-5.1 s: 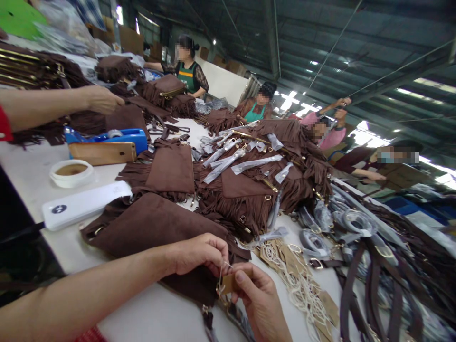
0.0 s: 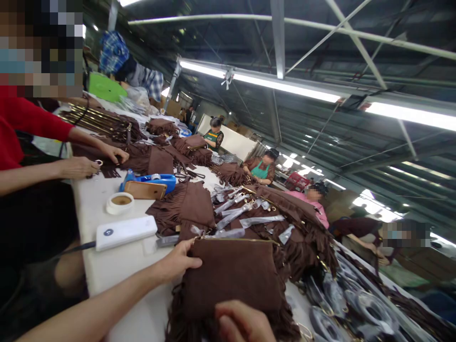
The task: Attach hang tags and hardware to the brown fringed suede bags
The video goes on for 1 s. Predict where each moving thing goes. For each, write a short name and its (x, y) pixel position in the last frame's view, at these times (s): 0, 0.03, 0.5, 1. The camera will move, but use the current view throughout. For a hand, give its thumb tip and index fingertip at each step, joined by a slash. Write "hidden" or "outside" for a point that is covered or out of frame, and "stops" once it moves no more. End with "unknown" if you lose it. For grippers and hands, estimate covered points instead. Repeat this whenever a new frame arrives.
brown fringed suede bag with gold zipper: (232, 280) (229, 281) (226, 298) (230, 293)
left hand: (200, 267)/(209, 251) (200, 269)/(208, 254) (209, 264)/(212, 271) (200, 265)/(201, 269)

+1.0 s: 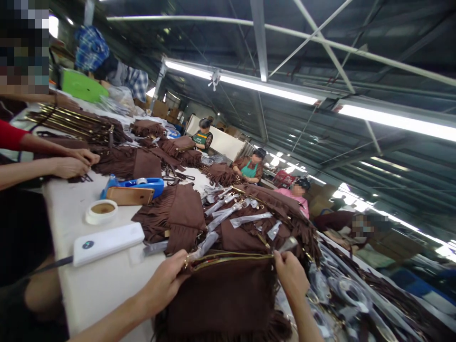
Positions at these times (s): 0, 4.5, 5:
right hand: (279, 251)/(276, 259) outside outside

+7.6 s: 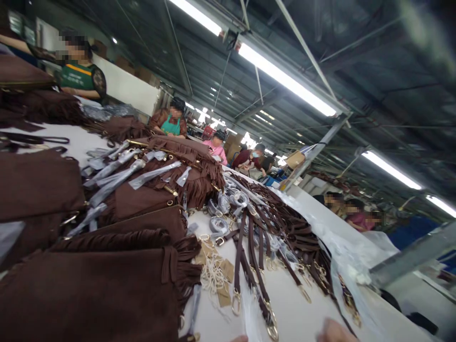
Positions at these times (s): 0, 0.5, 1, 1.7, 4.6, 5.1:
brown fringed suede bag with gold zipper: (96, 296) (96, 296) (96, 296) (96, 296) (23, 335) outside
coiled plastic-wrapped strap with gold clasps: (219, 225) (218, 223) (218, 228) (94, 281) outside outside

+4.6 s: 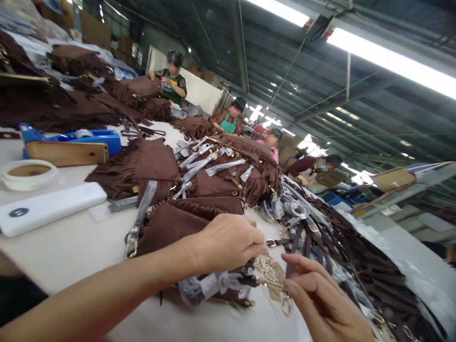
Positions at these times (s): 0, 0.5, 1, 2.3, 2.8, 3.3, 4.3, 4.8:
brown fringed suede bag with gold zipper: (182, 237) (178, 232) (200, 255) (210, 250) (205, 238) (203, 233) (202, 241) (197, 242)
coiled plastic-wrapped strap with gold clasps: (203, 286) (203, 286) hidden hidden hidden (185, 294) (166, 315) (170, 319)
left hand: (266, 250)/(250, 256) (311, 303)/(293, 306) (181, 251)/(185, 259) (177, 227)/(202, 233) (170, 231)/(179, 224) (165, 233)/(175, 233) (159, 247)/(168, 246) (159, 247)/(166, 249)

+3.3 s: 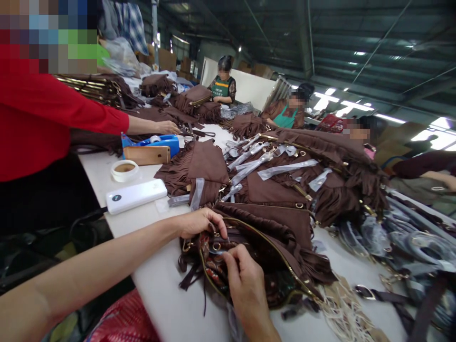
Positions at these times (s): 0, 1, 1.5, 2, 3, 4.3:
brown fringed suede bag with gold zipper: (260, 255) (257, 264) (251, 264) (254, 261) (253, 252) (258, 267)
coiled plastic-wrapped strap with gold clasps: (234, 325) (213, 340) outside outside hidden (227, 341)
left hand: (213, 237)/(223, 239) (206, 250)/(216, 252) (206, 249)/(213, 254) (208, 249)/(213, 254) (210, 247)/(213, 246) (209, 246)/(210, 254)
right hand: (227, 251)/(228, 267) (227, 248)/(226, 263) (229, 273)/(228, 284) (229, 290)/(230, 296) (220, 256)/(221, 273) (234, 257)/(226, 256)

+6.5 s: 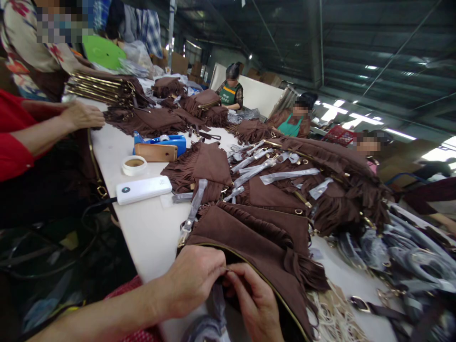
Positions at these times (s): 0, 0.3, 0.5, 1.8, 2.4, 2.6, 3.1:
left hand: (223, 266)/(217, 282) (221, 268)/(216, 282) (223, 265)/(218, 280) (218, 267)/(224, 278) (220, 269)/(221, 282) (220, 272)/(220, 287) (220, 275)/(218, 290)
right hand: (228, 274)/(219, 276) (227, 278)/(219, 279) (228, 274)/(219, 274) (227, 292)/(223, 295) (231, 282)/(229, 283) (227, 281)/(226, 285) (223, 285)/(218, 287)

